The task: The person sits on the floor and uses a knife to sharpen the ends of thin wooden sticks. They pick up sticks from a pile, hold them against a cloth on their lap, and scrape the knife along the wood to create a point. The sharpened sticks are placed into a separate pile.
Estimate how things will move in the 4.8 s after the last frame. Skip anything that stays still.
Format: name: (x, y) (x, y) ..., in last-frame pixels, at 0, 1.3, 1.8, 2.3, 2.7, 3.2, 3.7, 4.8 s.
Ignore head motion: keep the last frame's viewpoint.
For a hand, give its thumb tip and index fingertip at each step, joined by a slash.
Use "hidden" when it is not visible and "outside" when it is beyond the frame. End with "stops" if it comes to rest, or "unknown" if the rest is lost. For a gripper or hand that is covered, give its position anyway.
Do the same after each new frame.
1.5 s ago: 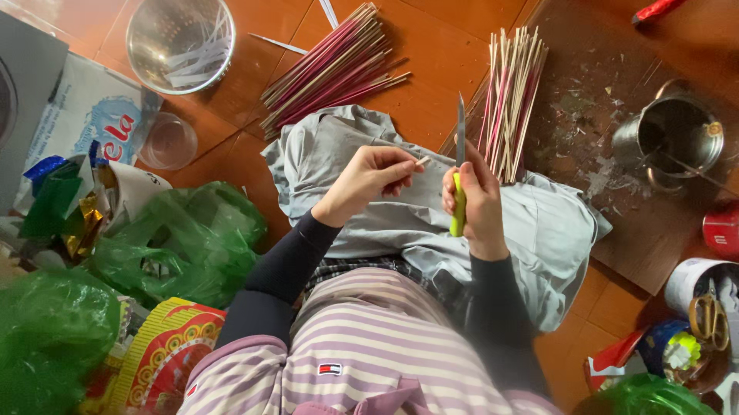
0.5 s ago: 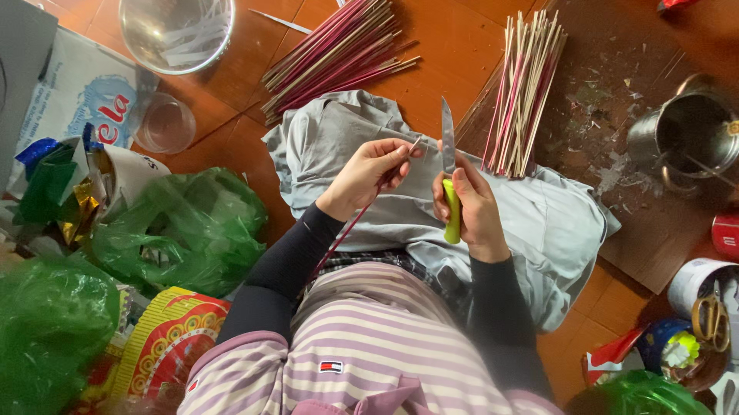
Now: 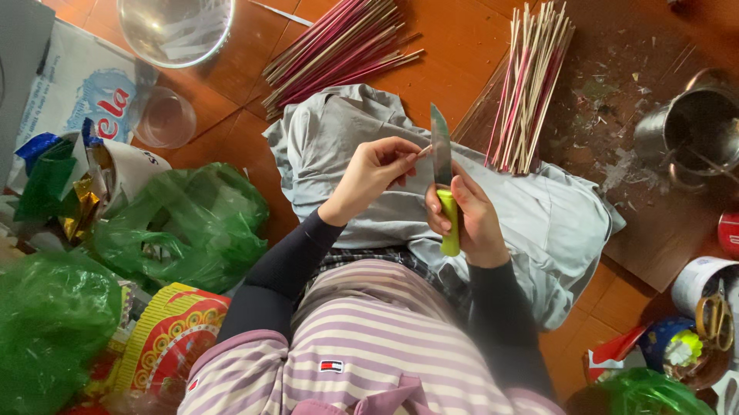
knife with yellow-green handle: (443, 182) (445, 182) (475, 168) (478, 168) (465, 173) (444, 202) (442, 205) (433, 212)
thin pink wooden stick: (390, 175) (376, 197) (386, 204) (393, 214) (392, 202) (397, 186) (400, 186) (344, 204)
left hand: (413, 156)/(420, 155) (404, 160)/(422, 162) (418, 172)/(427, 177) (425, 182)/(433, 187) (420, 178)/(427, 185) (413, 175)/(421, 178) (415, 176)/(421, 182) (412, 193)/(408, 197)
right hand: (461, 176)/(433, 156) (460, 171)/(435, 152) (457, 168)/(451, 162) (454, 172)/(451, 176) (470, 174)/(440, 160) (462, 192)/(429, 175) (460, 197)/(432, 173) (446, 205)/(439, 190)

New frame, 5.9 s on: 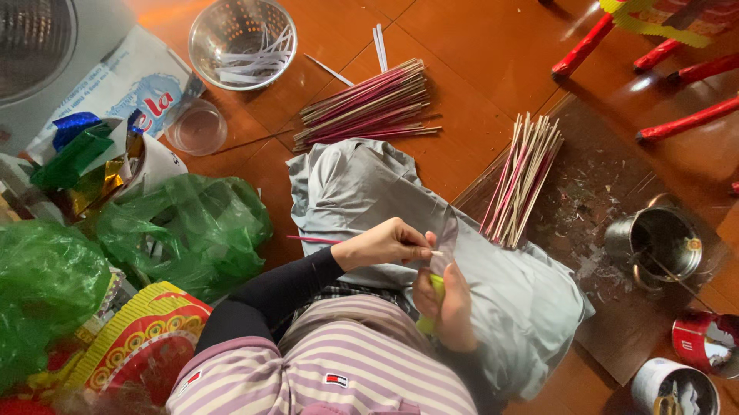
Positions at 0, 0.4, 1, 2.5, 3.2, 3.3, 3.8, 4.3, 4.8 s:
knife with yellow-green handle: (439, 267) (432, 266) (443, 268) (443, 264) (453, 266) (461, 265) (459, 265) (445, 262) (442, 259)
thin pink wooden stick: (364, 246) (362, 247) (371, 245) (422, 252) (453, 256) (459, 257) (497, 263) (536, 271) (548, 264)
left hand: (429, 255)/(426, 260) (425, 254)/(426, 259) (428, 257)/(425, 260) (437, 259)/(440, 254) (428, 255)/(432, 254) (425, 251)/(427, 250) (433, 257)/(436, 253) (436, 254)/(438, 253) (432, 251)/(432, 252)
right hand: (451, 264)/(429, 239) (443, 262)/(421, 238) (460, 265)/(429, 239) (456, 264)/(433, 237) (471, 265)/(449, 235) (483, 269)/(458, 235) (479, 267)/(455, 233) (465, 261)/(435, 233) (462, 256)/(431, 230)

